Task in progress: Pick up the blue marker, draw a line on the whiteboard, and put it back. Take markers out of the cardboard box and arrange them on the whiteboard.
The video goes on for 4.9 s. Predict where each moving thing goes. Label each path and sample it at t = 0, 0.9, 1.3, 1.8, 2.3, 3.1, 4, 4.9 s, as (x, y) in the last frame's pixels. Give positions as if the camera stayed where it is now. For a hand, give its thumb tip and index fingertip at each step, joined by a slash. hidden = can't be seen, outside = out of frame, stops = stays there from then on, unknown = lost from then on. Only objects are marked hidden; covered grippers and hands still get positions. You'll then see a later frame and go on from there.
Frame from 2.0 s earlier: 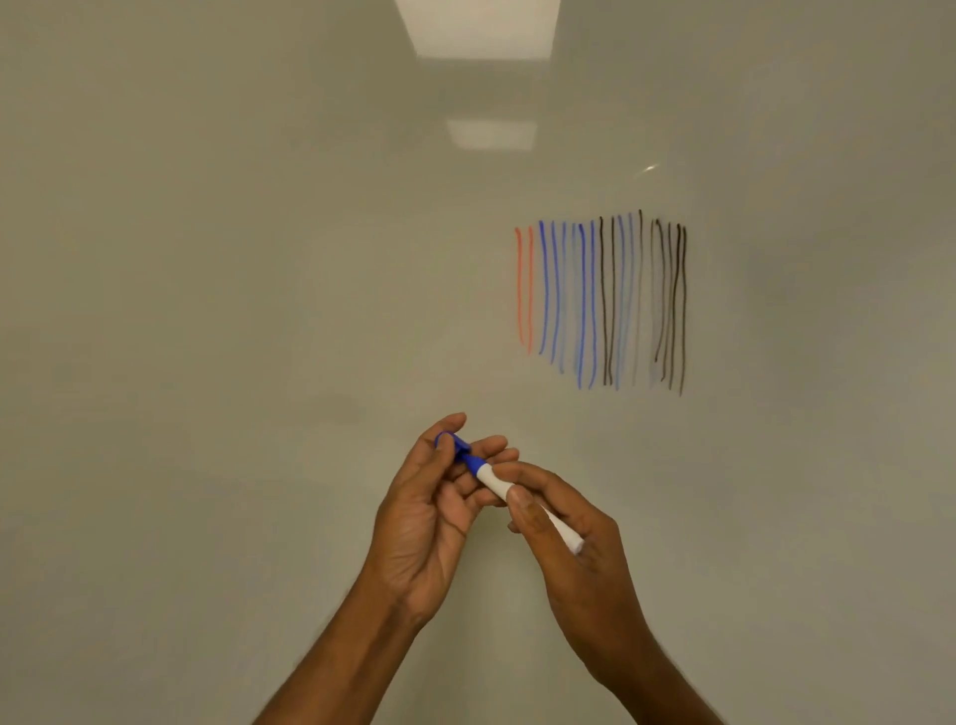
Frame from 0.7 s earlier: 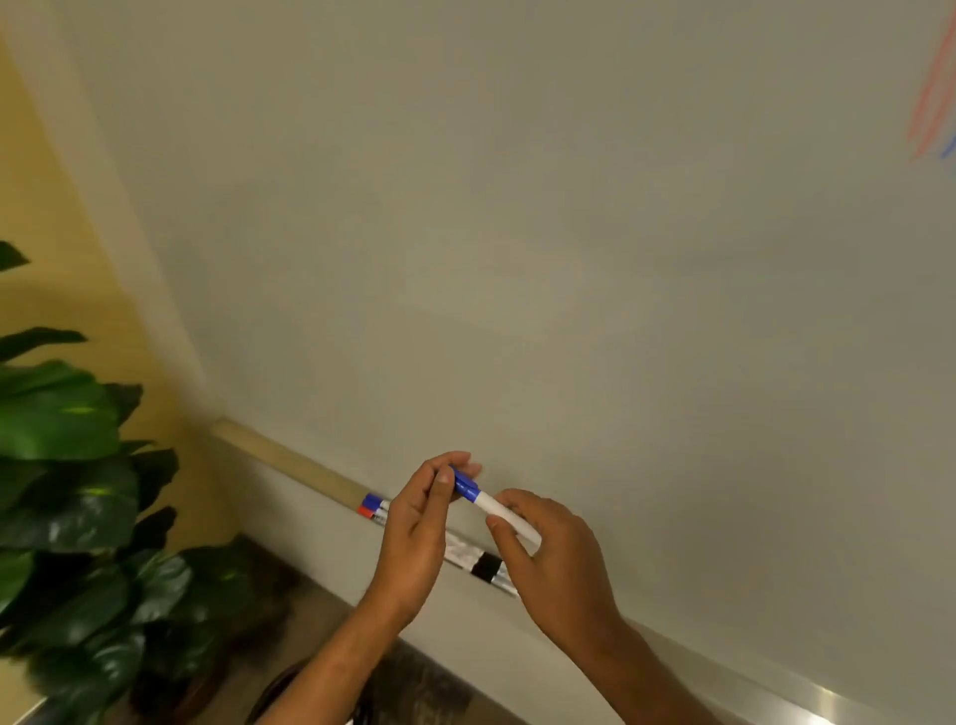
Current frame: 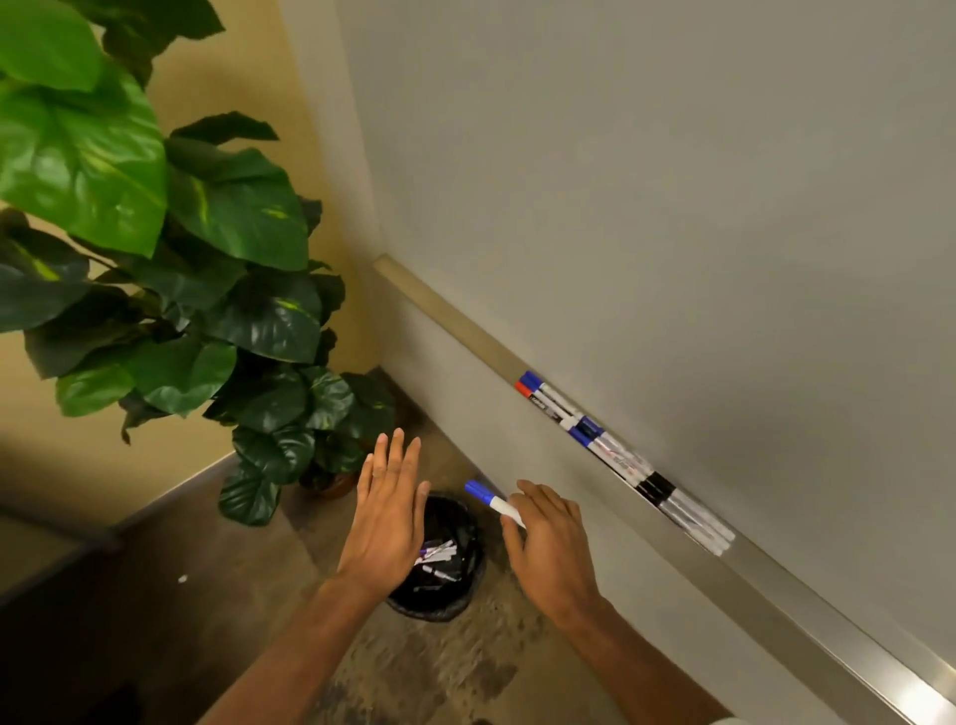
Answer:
left hand: (425, 483)/(415, 438) (390, 487)/(373, 449) (464, 489)/(436, 441) (686, 566)/(624, 471) outside unknown
right hand: (509, 528)/(509, 509) (438, 486)/(447, 469) (486, 486)/(505, 448) (703, 569)/(753, 495) outside unknown

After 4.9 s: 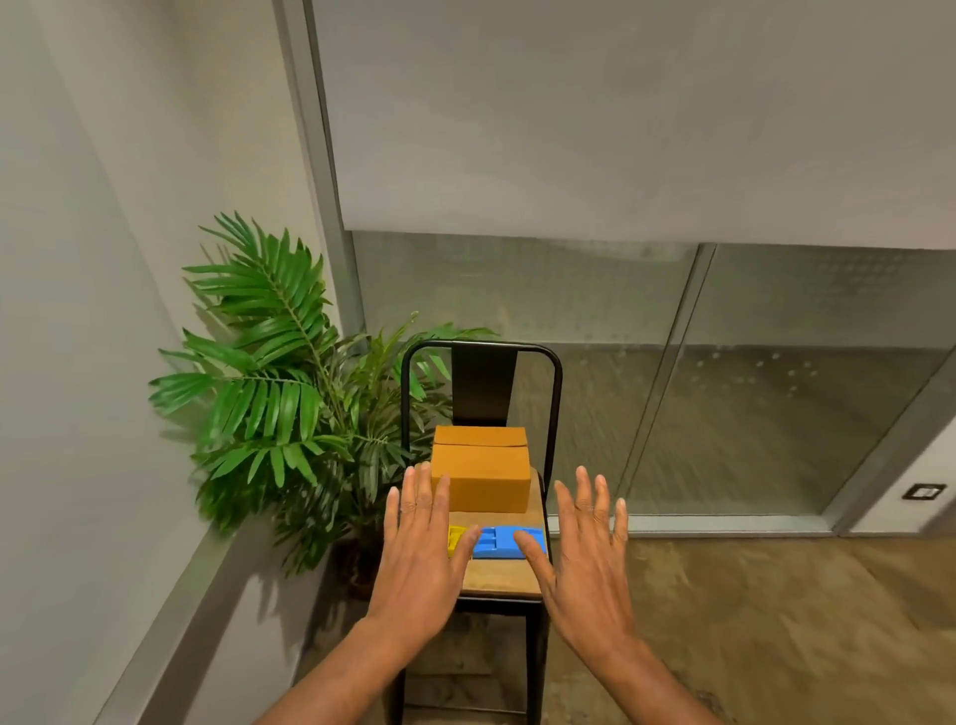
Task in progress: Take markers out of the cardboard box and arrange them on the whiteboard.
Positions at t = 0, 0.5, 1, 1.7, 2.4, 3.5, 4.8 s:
left hand: (476, 527)/(443, 471) (491, 450)/(461, 424) (465, 446)/(446, 433) (428, 418)/(428, 419) (467, 462)/(447, 443) (440, 456)/(447, 423) (447, 435)/(461, 397)
right hand: (523, 533)/(562, 481) (543, 445)/(556, 414) (509, 458)/(523, 420) (501, 461)/(509, 427) (488, 468)/(486, 464) (490, 471)/(492, 434) (474, 481)/(467, 455)

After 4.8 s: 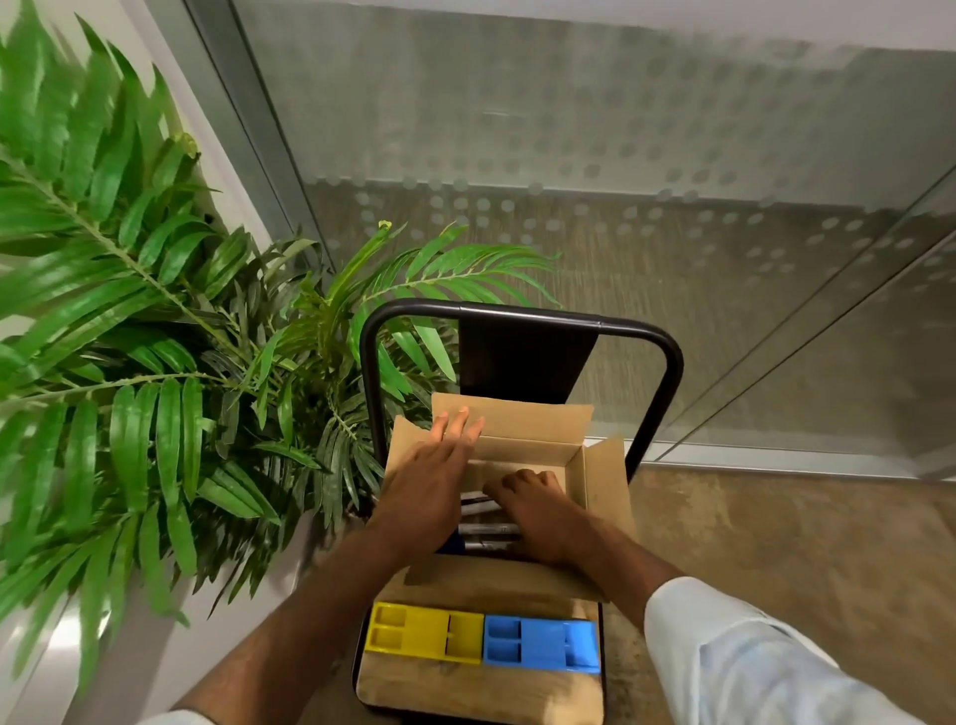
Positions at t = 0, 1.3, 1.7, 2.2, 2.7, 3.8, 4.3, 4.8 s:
bunch of blue and green markers: (484, 523) (467, 512) (466, 509) (476, 486) (500, 487) (545, 466) (608, 493) (572, 469)
left hand: (447, 480)/(475, 410) (441, 469)/(469, 404) (472, 465)/(465, 410) (453, 464)/(463, 412) (458, 464)/(450, 411) (484, 489)/(465, 414) (488, 487)/(466, 410) (520, 549)/(496, 457)
right hand: (492, 541)/(483, 484) (468, 533)/(468, 484) (462, 518)/(464, 496) (489, 498)/(488, 461) (514, 506)/(514, 467) (565, 501)/(561, 448) (604, 524)/(614, 491) (572, 495)/(575, 460)

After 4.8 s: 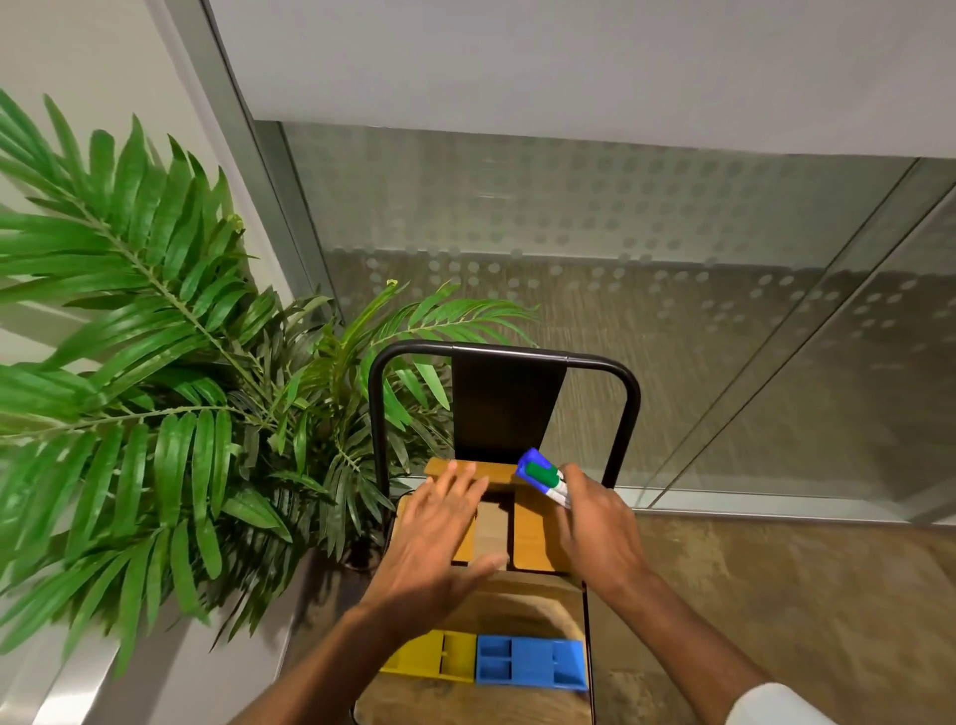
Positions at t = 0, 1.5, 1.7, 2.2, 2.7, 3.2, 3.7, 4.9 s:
cardboard box: (493, 531) (499, 498) (499, 498) (499, 498) (499, 498) (499, 498) hidden hidden
bunch of blue and green markers: (548, 480) (485, 545) (453, 617) outside hidden hidden hidden hidden
left hand: (504, 546)/(483, 469) (498, 519)/(516, 521) (453, 559)/(494, 565) outside unknown
right hand: (551, 507)/(552, 475) (493, 563)/(482, 528) (450, 637)/(449, 607) outside unknown

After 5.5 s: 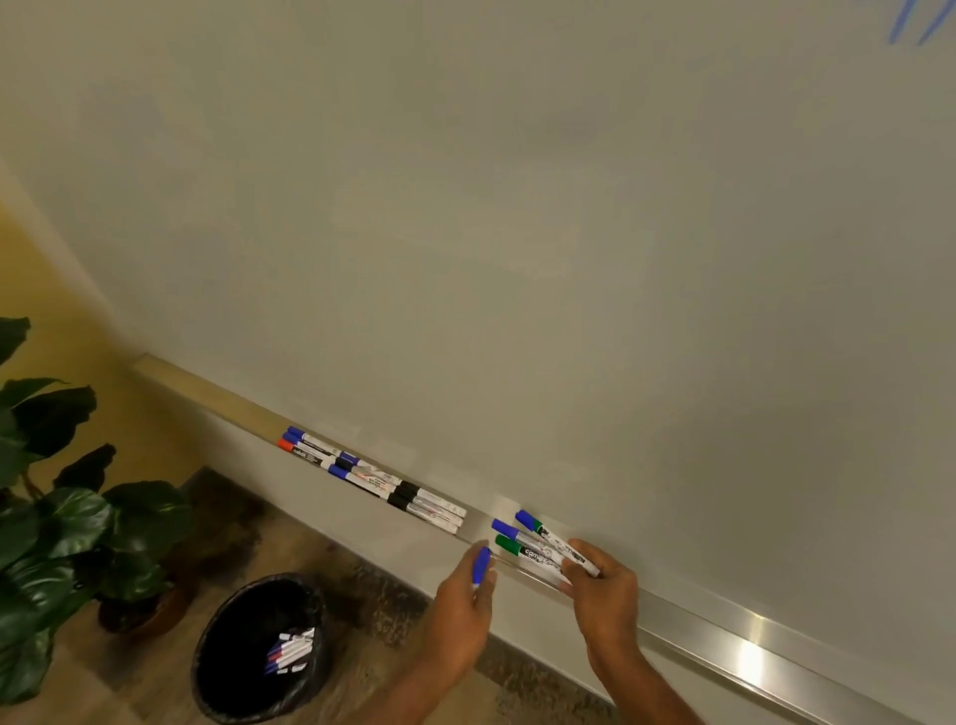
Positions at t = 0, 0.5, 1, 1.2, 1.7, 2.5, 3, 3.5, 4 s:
bunch of blue and green markers: (547, 550) (526, 543) (512, 539) (510, 543) (504, 542) (503, 540) stops
blue-capped white marker: (480, 573) (478, 591) (481, 583) (477, 585) (465, 583) (463, 580) (505, 540) (574, 574) (572, 583)
left hand: (500, 572)/(485, 542) (484, 591)/(501, 528) (490, 584)/(501, 529) (484, 587)/(497, 528) (479, 584)/(488, 530) (479, 584)/(485, 530) (518, 523)/(512, 507) (537, 550)/(504, 516) (586, 628)/(579, 575)
right hand: (565, 565)/(568, 546) (543, 552)/(542, 538) (532, 548)/(531, 537) (546, 552)/(545, 546) (543, 562)/(535, 553) (547, 562)/(543, 554) (525, 574)/(531, 551) (601, 617)/(600, 588) (601, 641)/(596, 606)

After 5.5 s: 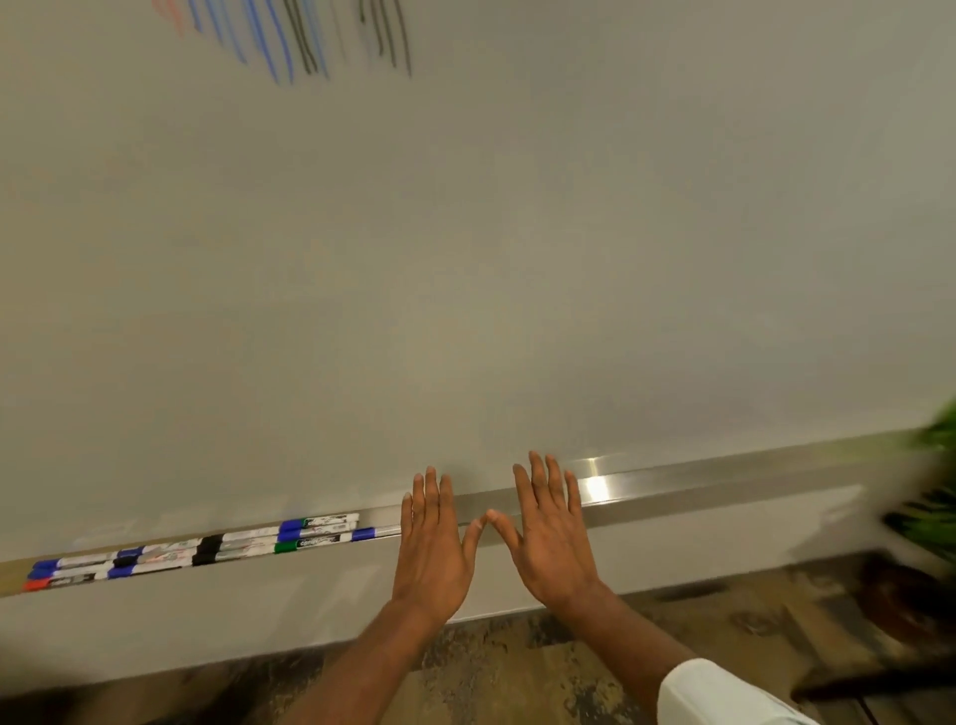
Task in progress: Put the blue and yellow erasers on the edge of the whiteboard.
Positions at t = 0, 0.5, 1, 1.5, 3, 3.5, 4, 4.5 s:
left hand: (482, 517)/(443, 469) (726, 585)/(673, 497) outside outside outside outside outside outside
right hand: (491, 511)/(519, 466) (739, 584)/(793, 532) outside outside outside outside outside outside

